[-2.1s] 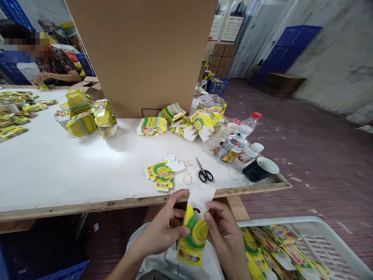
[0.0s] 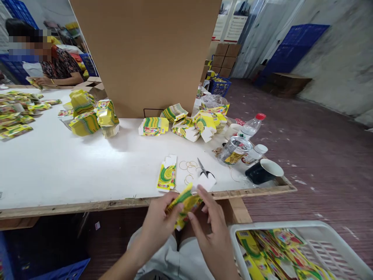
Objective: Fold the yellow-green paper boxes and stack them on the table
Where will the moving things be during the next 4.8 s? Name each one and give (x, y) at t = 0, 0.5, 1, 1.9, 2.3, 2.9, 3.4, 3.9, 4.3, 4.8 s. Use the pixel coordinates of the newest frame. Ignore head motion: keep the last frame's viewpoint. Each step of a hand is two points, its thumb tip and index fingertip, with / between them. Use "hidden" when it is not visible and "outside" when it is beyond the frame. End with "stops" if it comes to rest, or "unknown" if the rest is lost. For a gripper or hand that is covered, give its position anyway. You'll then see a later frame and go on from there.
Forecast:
yellow-green paper box: (188, 202) (191, 217) (188, 230) (183, 233) (185, 226) (197, 222) (195, 234) (193, 228) (240, 244) hidden
left hand: (179, 199)/(183, 195) (187, 207)/(195, 208) (192, 226)/(203, 230) (192, 220)/(201, 219) (190, 215)/(197, 215) (192, 224)/(189, 194) (194, 232)/(195, 203) (193, 225)/(194, 202) (186, 200)/(183, 182) (162, 183)/(159, 176)
right hand: (195, 213)/(197, 193) (201, 217)/(205, 203) (200, 219)/(202, 213) (196, 219)/(193, 224) (199, 219)/(205, 200) (207, 218)/(209, 200) (212, 216)/(204, 208) (196, 215)/(197, 204) (240, 226)/(238, 215) (221, 216)/(218, 214)

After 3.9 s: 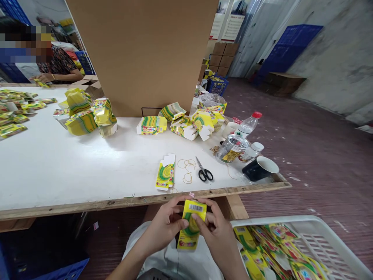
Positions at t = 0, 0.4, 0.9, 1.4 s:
yellow-green paper box: (192, 225) (239, 239) hidden hidden
yellow-green paper box: (166, 173) (166, 173) (168, 174) (186, 191)
left hand: (192, 222)/(193, 200) (185, 198)/(182, 181) (161, 182)/(158, 175) (178, 196)/(175, 196)
right hand: (195, 213)/(196, 201) (238, 222)/(236, 212) (219, 213)/(217, 210) (202, 214)/(204, 196)

